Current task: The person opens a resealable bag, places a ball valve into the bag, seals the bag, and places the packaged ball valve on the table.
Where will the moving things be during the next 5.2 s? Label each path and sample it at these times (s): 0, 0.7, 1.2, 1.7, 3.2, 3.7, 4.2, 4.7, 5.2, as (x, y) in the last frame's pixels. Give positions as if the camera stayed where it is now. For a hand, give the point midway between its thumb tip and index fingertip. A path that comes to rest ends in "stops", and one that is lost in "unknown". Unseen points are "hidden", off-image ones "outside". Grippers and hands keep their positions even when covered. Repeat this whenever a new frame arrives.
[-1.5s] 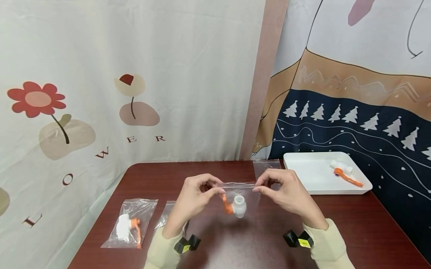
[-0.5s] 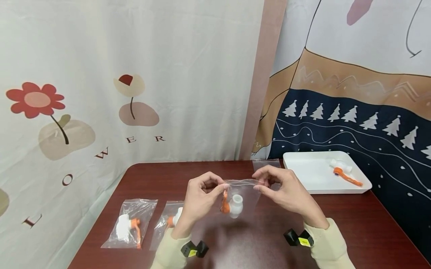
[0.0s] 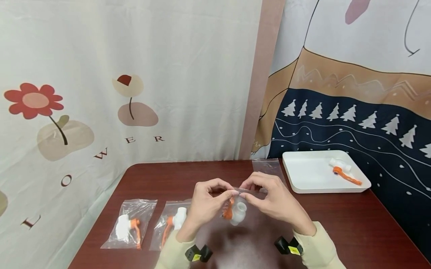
left hand: (230, 193) (234, 195) (231, 195) (234, 196) (231, 190) (228, 189) (225, 187) stops
right hand: (235, 194) (237, 197) (238, 197) (238, 197) (241, 194) (243, 192) (245, 191) (250, 189) (245, 191)

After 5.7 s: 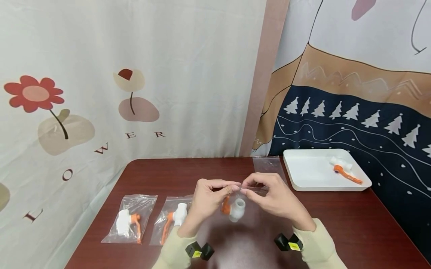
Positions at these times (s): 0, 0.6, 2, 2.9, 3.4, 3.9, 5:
clear resealable bag containing a ball valve: (237, 205) (239, 208) (235, 200) (250, 193) (246, 190) (232, 188) (211, 219)
left hand: (233, 187) (236, 188) (221, 177) (232, 186) (229, 182) (215, 182) (199, 207)
right hand: (237, 192) (234, 191) (248, 184) (259, 168) (259, 167) (269, 170) (292, 186)

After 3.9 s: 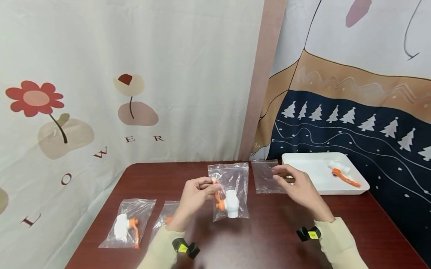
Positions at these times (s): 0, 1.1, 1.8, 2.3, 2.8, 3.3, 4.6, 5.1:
clear resealable bag containing a ball valve: (230, 192) (209, 223) stops
empty clear resealable bag: (268, 176) (268, 176) (268, 176) (268, 176) (268, 176) (268, 176) (269, 180) (266, 188)
left hand: (213, 186) (197, 211) (195, 217) (193, 212) (216, 192) (252, 186) (262, 192) (256, 204)
right hand: (268, 174) (290, 189) stops

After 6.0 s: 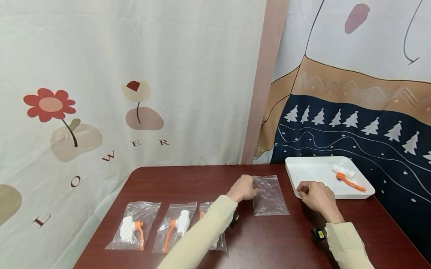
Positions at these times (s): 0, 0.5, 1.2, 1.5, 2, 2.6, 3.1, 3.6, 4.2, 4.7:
empty clear resealable bag: (269, 195) (269, 195) (267, 196) (265, 197) (264, 192) (259, 191) (254, 189) (248, 192) (247, 201) (243, 207)
left hand: (252, 190) (246, 183) (247, 183) (247, 183) (252, 176) (247, 170) (240, 168) (232, 171) (230, 179) (234, 187)
right hand: (295, 194) (295, 194) (295, 194) (295, 194) (295, 194) (295, 194) (294, 194) (285, 183) (263, 177) (249, 189)

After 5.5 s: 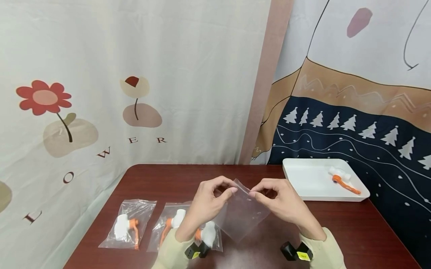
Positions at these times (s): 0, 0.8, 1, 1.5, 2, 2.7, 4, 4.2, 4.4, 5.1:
empty clear resealable bag: (240, 211) (241, 203) (240, 199) (243, 200) (241, 203) (233, 211) (234, 207) (235, 208) (235, 208) (231, 208)
left hand: (231, 189) (239, 198) (238, 200) (236, 199) (231, 203) (208, 206) (222, 200) (225, 198) (230, 193) (228, 187)
right hand: (244, 196) (239, 199) (238, 201) (237, 198) (241, 201) (249, 204) (251, 199) (251, 199) (250, 198) (245, 195)

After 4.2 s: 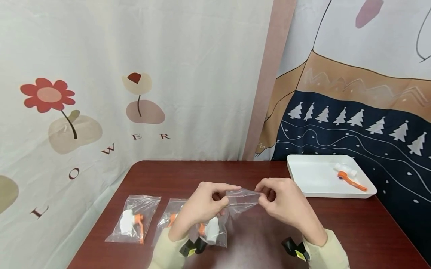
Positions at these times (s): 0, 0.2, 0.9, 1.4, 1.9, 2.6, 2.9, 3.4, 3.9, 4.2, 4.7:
white ball valve with orange handle: (347, 173) (347, 173) (347, 173) (347, 173) (347, 173) (347, 173) (347, 173) (343, 173) (340, 172) (337, 173) (336, 172)
left hand: (228, 194) (233, 189) (231, 183) (229, 182) (229, 182) (230, 184) stops
right hand: (255, 195) (254, 194) (249, 191) (272, 180) (297, 174) (323, 171) (331, 171) unknown

